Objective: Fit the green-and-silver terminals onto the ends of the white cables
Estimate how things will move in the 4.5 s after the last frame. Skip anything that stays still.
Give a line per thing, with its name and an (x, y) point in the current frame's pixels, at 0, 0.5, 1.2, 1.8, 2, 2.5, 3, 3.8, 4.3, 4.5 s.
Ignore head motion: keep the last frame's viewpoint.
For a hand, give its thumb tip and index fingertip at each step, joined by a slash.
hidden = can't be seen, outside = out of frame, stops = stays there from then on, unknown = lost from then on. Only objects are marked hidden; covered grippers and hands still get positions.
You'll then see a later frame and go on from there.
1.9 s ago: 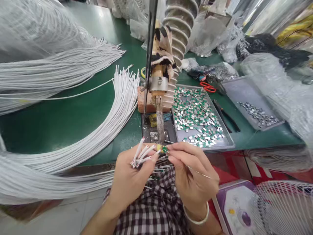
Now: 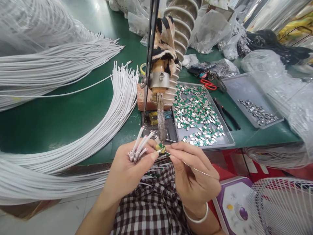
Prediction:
bunch of white cables: (137, 151) (137, 152) (147, 162) (127, 181) (127, 178) (137, 185) (142, 176) (138, 166) (139, 161) (140, 161)
thin solder wire: (194, 168) (193, 169) (194, 161) (173, 196) (174, 201) (195, 188) (190, 165) (213, 145) (197, 171) (197, 171)
green-and-silver terminal: (162, 147) (163, 145) (166, 153) hidden hidden hidden hidden hidden hidden hidden
green-and-silver terminal: hidden hidden hidden hidden hidden hidden hidden (189, 141) (165, 151) (166, 152)
left hand: (155, 151)/(154, 161) (156, 149)/(156, 159) (159, 158)/(159, 170) (119, 158)/(142, 176) (120, 167)/(151, 174) (161, 176)/(156, 189) (161, 171)/(162, 179) (152, 158)/(156, 169) (155, 153)/(161, 164) (155, 153)/(163, 164)
right hand: (173, 155)/(168, 152) (173, 152)/(169, 147) (173, 151)/(168, 145) (137, 192)/(141, 186) (140, 185)/(137, 188) (164, 176)/(161, 180) (167, 168)/(168, 182) (190, 137)/(189, 142) (167, 156)/(167, 154) (172, 156)/(168, 152)

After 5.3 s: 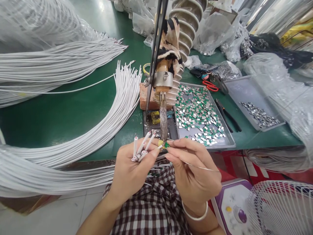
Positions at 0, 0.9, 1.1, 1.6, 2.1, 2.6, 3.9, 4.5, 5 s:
bunch of white cables: (140, 152) (143, 153) (141, 151) (137, 150) (148, 161) (152, 168) (141, 166) (138, 162) (142, 159)
thin solder wire: (200, 167) (194, 157) (196, 164) (195, 167) (199, 167) (197, 176) (207, 134) (206, 138) (197, 163)
green-and-silver terminal: (166, 146) (165, 148) (164, 145) (164, 144) (167, 152) hidden hidden hidden hidden
green-and-silver terminal: hidden hidden hidden hidden hidden hidden hidden (186, 130) (167, 149)
left hand: (155, 148)/(160, 159) (158, 151)/(158, 162) (156, 149)/(157, 159) (157, 148)/(158, 156) (160, 159)/(161, 171) (167, 168)/(163, 177) (159, 164)/(162, 168) (156, 156)/(157, 165) (157, 152)/(163, 161)
right hand: (170, 151)/(166, 151) (176, 150)/(164, 148) (176, 153)/(170, 151) (173, 153)/(167, 149) (172, 155)/(171, 157) (164, 165)/(163, 168) (189, 132)/(186, 135) (187, 135)/(182, 137) (167, 153)/(169, 154)

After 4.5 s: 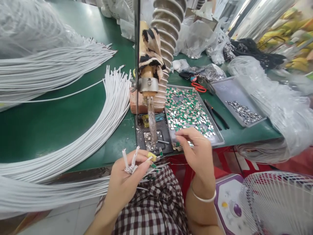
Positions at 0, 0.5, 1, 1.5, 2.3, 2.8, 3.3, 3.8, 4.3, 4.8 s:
bunch of white cables: (131, 167) (133, 163) (132, 160) (129, 163) (131, 156) (127, 156) (131, 156) (132, 158) (130, 162) (149, 173)
thin solder wire: (196, 137) (187, 162) (185, 165) (188, 166) (188, 164) (184, 164) (187, 164) (188, 165) (190, 167) (188, 183)
green-and-silver terminal: (177, 131) (158, 151) (158, 150) (157, 151) (155, 147) (152, 146) (155, 152) (157, 154) (160, 153) hidden
left hand: (148, 159)/(150, 168) (149, 155)/(155, 163) (147, 152)/(152, 161) (148, 154)/(152, 162) (148, 152)/(149, 163) (147, 152)/(148, 161) (145, 150)/(148, 164) (146, 152)/(148, 167) (144, 154)/(151, 166) (160, 170)/(151, 187)
right hand: (178, 135)/(174, 138) (158, 155)/(160, 156) (165, 152)/(160, 151) (164, 156)/(159, 154) (167, 154)/(162, 152) (164, 154)/(158, 152) (163, 152)/(161, 152) (165, 155)/(163, 155) (164, 159)/(164, 153) (155, 171)/(153, 175)

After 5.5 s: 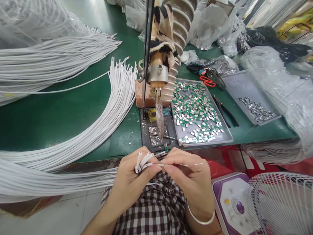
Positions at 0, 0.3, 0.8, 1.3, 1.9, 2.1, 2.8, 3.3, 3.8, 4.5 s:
bunch of white cables: (142, 164) (143, 164) (137, 161) (137, 158) (143, 154) (141, 155) (137, 151) (137, 151) (136, 150) (144, 151)
thin solder wire: (193, 164) (196, 166) (200, 143) (202, 129) (193, 154) (195, 157) (197, 164) (205, 159) (194, 167) (189, 152)
green-and-silver terminal: hidden hidden hidden (182, 129) (165, 146) (165, 149) (164, 143) (164, 146) (163, 143) (164, 147)
left hand: (159, 162)/(158, 172) (161, 162)/(158, 172) (152, 155)/(154, 159) (150, 150)/(155, 158) (156, 149)/(160, 159) (154, 150)/(158, 161) (151, 144)/(155, 157) (152, 146)/(154, 156) (152, 145)/(155, 156) (157, 151)/(156, 165)
right hand: (162, 164)/(157, 166) (164, 164)/(160, 169) (184, 125)/(183, 129) (183, 129)/(180, 131) (167, 147)/(165, 147) (174, 146)/(166, 143) (170, 149)/(164, 147) (182, 146)/(175, 142) (170, 148)/(164, 146) (171, 146)/(161, 152)

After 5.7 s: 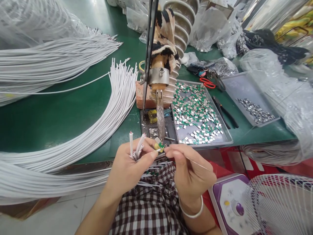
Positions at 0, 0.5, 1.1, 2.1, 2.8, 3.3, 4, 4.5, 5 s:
bunch of white cables: (136, 151) (124, 156) (141, 169) (139, 158) (138, 155) (137, 154) (134, 156) (147, 157) (138, 151)
thin solder wire: (197, 163) (197, 160) (194, 172) (192, 126) (194, 158) (196, 168) (200, 165) (197, 157) (195, 166)
green-and-silver terminal: (160, 144) (166, 153) hidden hidden hidden hidden hidden hidden hidden
green-and-silver terminal: hidden hidden hidden (179, 126) (164, 145) (165, 147) (164, 148) (167, 148) (162, 144)
left hand: (155, 151)/(154, 161) (138, 145)/(149, 157) (158, 167)/(160, 171) (152, 153)/(155, 159) (153, 149)/(159, 158) (153, 148)/(155, 160) (152, 149)/(156, 158) (159, 153)/(158, 166) (155, 148)/(154, 160)
right hand: (174, 151)/(169, 147) (172, 151)/(171, 152) (159, 164)/(159, 168) (182, 128)/(175, 127) (165, 150)/(165, 149) (172, 152)/(168, 150) (175, 156)/(167, 156) (172, 148)/(167, 157) (173, 152)/(168, 149)

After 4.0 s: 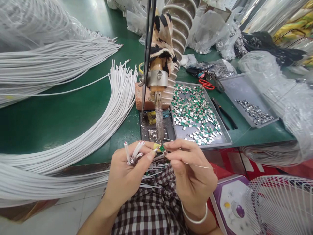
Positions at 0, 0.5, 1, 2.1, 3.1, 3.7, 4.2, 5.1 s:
bunch of white cables: (133, 157) (146, 158) (137, 152) (157, 171) (148, 167) (136, 165) (141, 159) (136, 155)
thin solder wire: (199, 166) (195, 159) (194, 168) (198, 179) (196, 166) (195, 161) (194, 157) (194, 166)
green-and-silver terminal: hidden hidden hidden hidden hidden (182, 128) (164, 148) (163, 146)
left hand: (151, 150)/(155, 160) (158, 154)/(157, 167) (154, 150)/(153, 161) (166, 170)/(166, 180) (158, 162)/(158, 176) (153, 162)/(160, 164) (153, 152)/(161, 161) (152, 148)/(157, 159)
right hand: (174, 157)/(166, 157) (171, 149)/(165, 159) (172, 153)/(166, 151) (166, 168)/(161, 168) (168, 162)/(162, 169) (185, 126)/(183, 131) (166, 151)/(165, 151) (169, 151)/(164, 149)

